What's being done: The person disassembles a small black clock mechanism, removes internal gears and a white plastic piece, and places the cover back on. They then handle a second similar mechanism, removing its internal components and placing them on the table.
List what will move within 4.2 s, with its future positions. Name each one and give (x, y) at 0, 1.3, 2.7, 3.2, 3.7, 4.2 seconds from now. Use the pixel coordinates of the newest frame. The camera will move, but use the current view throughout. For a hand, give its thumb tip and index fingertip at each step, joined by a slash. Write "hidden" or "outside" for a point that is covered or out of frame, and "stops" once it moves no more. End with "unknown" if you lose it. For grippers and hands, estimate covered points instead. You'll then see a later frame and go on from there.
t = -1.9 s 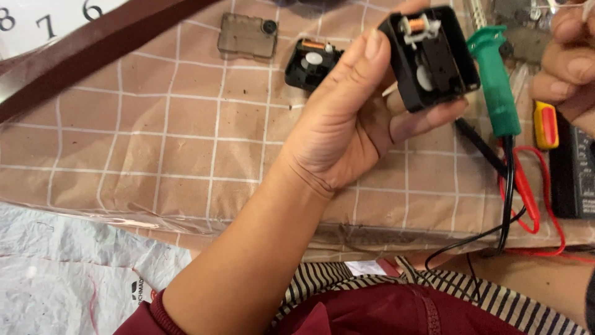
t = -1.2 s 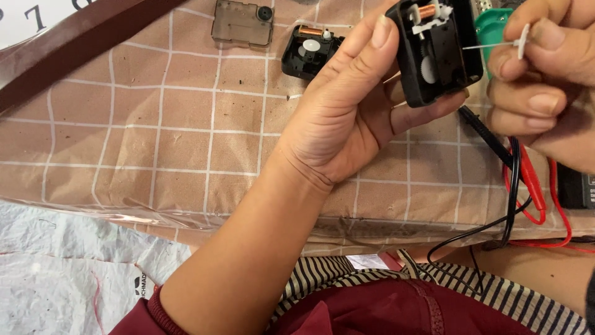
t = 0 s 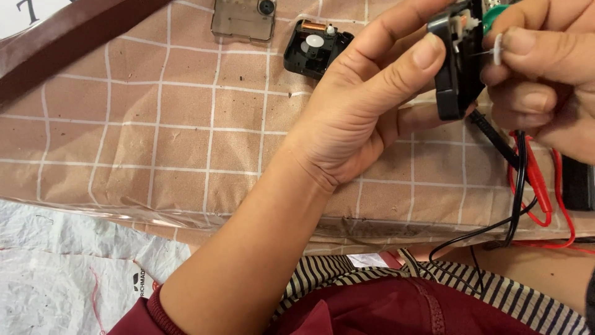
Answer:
black clock mechanism housing: (457, 58) (452, 67) (423, 39) (420, 43) (435, 47) (439, 61)
white gear with metal pin: (498, 49) (467, 61) (433, 28) (428, 28) (444, 33) (450, 52)
left hand: (429, 57)/(444, 6) (420, 55)/(444, 10) (360, 25)/(414, 14) (348, 29)/(412, 15) (365, 33)/(416, 1) (376, 44)/(418, 4)
right hand: (511, 42)/(492, 50) (481, 76)/(492, 51) (482, 117)/(486, 104) (413, 93)/(414, 38) (461, 45)/(455, 19) outside/(586, 8)

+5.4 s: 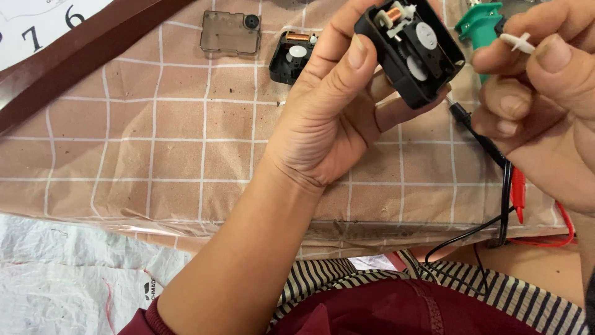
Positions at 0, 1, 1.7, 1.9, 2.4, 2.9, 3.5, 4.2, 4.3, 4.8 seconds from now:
white gear with short plastic shaft: (519, 43) (466, 59) (451, 71) (450, 67) (451, 63) (451, 59) (469, 57) (478, 46) (478, 48) (465, 57)
left hand: (363, 53)/(378, 3) (379, 60)/(377, 7) (383, 61)/(378, 6) (375, 51)/(382, 2) (370, 39)/outside (371, 35)/(390, 13) (371, 46)/(389, 24) (376, 42)/(390, 18) (378, 42)/(394, 18) (377, 42)/(396, 22)
right hand: (551, 49)/(529, 24) (485, 72)/(489, 44) (471, 87)/(474, 64) (475, 82)/(473, 55) (479, 68)/(468, 46) (476, 67)/(463, 45) (495, 58)/(475, 47) (503, 51)/(492, 30) (505, 52)/(494, 31) (490, 63)/(485, 42)

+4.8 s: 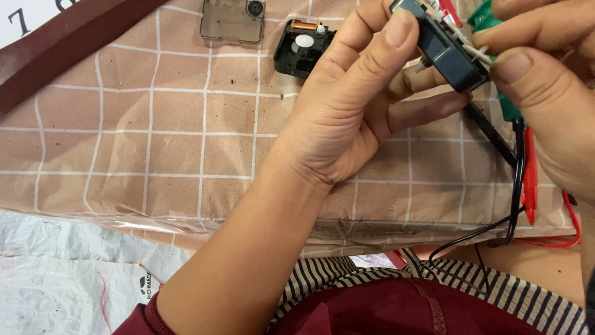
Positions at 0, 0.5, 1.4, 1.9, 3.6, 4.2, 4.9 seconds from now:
black clock mechanism housing: (443, 46) (448, 47) (441, 52) (440, 55) (430, 60) (436, 44) (446, 78)
white gear with metal pin: hidden hidden hidden (458, 43) (436, 49) (442, 36) (454, 73)
white gear with short plastic shaft: (478, 55) (479, 49) (466, 64) (466, 65) (436, 70) (439, 54) (450, 91)
smoky translucent mechanism cover: (548, 10) (548, 10) (548, 10) (548, 10) (548, 10) (548, 10) (571, 21)
left hand: (398, 33)/(417, 14) (403, 33)/(421, 15) (399, 42)/(418, 21) (400, 46)/(416, 22) (373, 33)/(418, 25) (389, 16)/(435, 2) (409, 48)/(451, 32)
right hand: (504, 62)/(498, 40) (509, 55)/(501, 33) (499, 71)/(489, 51) (500, 92)/(486, 57) (594, 5)/outside (495, 16)/outside (508, 72)/(520, 31)

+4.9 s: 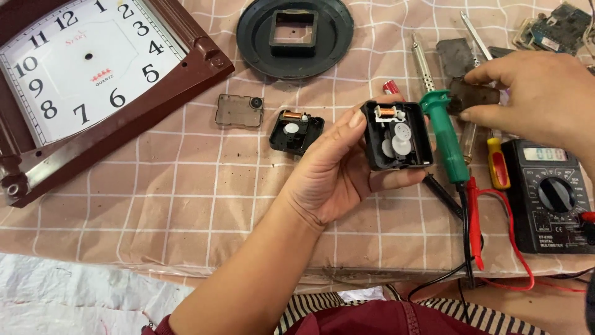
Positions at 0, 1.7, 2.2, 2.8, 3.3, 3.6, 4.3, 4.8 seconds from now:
black clock mechanism housing: (397, 135) (400, 115) (401, 119) (403, 122) (405, 121) (404, 120) (428, 101) (448, 62)
white gear with metal pin: (403, 131) (405, 109) (407, 113) hidden hidden hidden hidden hidden
white gear with short plastic shaft: (402, 145) (409, 123) (409, 127) hidden hidden hidden hidden hidden
smoky translucent mechanism cover: (474, 97) (519, 85) (488, 75) (376, 138) (377, 145) (378, 147) (431, 120) (497, 74)
left hand: (363, 115)/(398, 99) (365, 114)/(380, 76) (362, 112)/(384, 78) (367, 114)/(381, 86) (368, 113)/(384, 74) (369, 112)/(388, 74) (389, 69)/(399, 60) (411, 28)/(431, 23)
right hand: (474, 116)/(480, 82) (518, 109)/(533, 61) (513, 121)/(529, 60) (421, 151)/(439, 101) (414, 166)/(430, 118) (416, 161)/(426, 117) (464, 119)/(483, 55) (540, 27)/(498, 41)

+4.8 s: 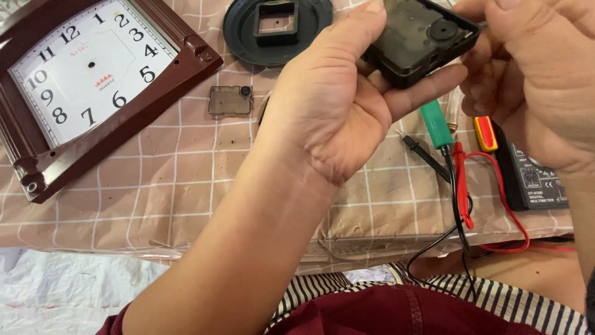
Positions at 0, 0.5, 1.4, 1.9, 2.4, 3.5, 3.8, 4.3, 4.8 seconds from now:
black clock mechanism housing: (418, 41) (411, 40) (422, 50) (417, 54) (401, 65) (401, 69) (401, 72) (402, 87) (410, 72)
smoky translucent mechanism cover: (420, 33) (413, 36) (437, 43) (425, 52) (403, 73) (404, 78) (405, 82) (406, 96) (413, 84)
left hand: (373, 9)/(397, 4) (373, 16)/outside (444, 69)/(415, 5) (419, 70)/(406, 19) (359, 62)/(370, 42) (375, 100)/(381, 90) (380, 104)/(383, 88) (383, 113)/(381, 104) (390, 104)/(392, 90)
right hand: outside/(469, 16) (455, 17)/(446, 28) (463, 61)/(443, 33) (460, 69)/(447, 35) (442, 86)/(422, 50) (453, 87)/(438, 70) (455, 79)/(439, 71) (444, 81)/(430, 71) (453, 67)/(442, 56)

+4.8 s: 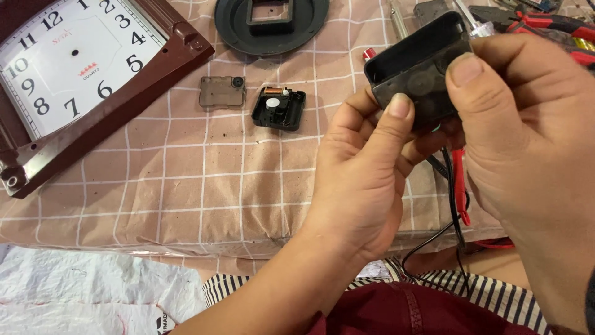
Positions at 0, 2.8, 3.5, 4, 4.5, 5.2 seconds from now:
black clock mechanism housing: (420, 73) (447, 118) (434, 92) (443, 60) (441, 64) (460, 54)
smoky translucent mechanism cover: (423, 86) (467, 124) (454, 101) (456, 67) (460, 66) (463, 32)
left hand: (399, 107)/(401, 91) (457, 106)/(450, 58) (438, 81)/(430, 34) (419, 70)/(400, 9) (440, 99)/(420, 10) (425, 48)/(424, 30)
right hand: (467, 68)/(454, 56) (497, 114)/(497, 77) (494, 93)/(491, 62) (503, 53)/(467, 61) (482, 64)/(445, 68) (476, 88)/(508, 30)

